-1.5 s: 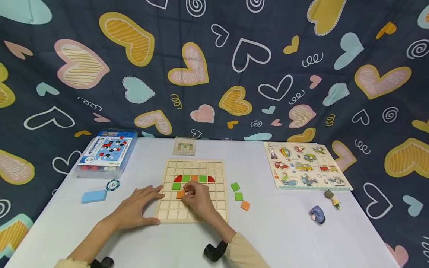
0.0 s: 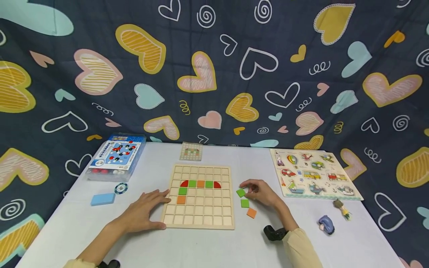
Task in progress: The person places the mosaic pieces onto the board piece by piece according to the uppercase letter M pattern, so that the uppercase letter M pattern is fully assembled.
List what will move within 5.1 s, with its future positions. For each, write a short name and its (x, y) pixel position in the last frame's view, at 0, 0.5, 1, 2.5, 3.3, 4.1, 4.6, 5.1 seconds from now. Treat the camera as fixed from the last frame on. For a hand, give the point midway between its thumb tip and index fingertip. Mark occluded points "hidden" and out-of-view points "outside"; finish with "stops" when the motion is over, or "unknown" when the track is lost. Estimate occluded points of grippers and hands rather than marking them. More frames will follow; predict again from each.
green square mosaic tile: (241, 193) (241, 193) (242, 187) (203, 192) stops
green square mosaic tile: (245, 203) (245, 203) (245, 203) (245, 203) (245, 203) (245, 204) (244, 194) (241, 193)
right hand: (240, 192) (238, 193) (241, 188) (202, 191) (200, 189) (244, 202) (243, 193) (241, 192)

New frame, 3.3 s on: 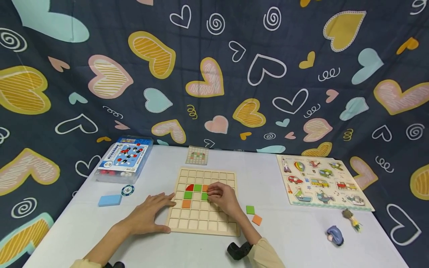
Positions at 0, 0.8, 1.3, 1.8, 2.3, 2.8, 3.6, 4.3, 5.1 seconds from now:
green square mosaic tile: (251, 210) (250, 209) (250, 200) (246, 198) (230, 198) (223, 197) stops
orange square mosaic tile: (257, 220) (257, 220) (257, 220) (257, 220) hidden hidden (257, 220) (245, 211) hidden
right hand: (206, 193) (249, 207) (249, 198) (247, 198) (231, 197) (223, 196) (255, 218) (245, 209) unknown

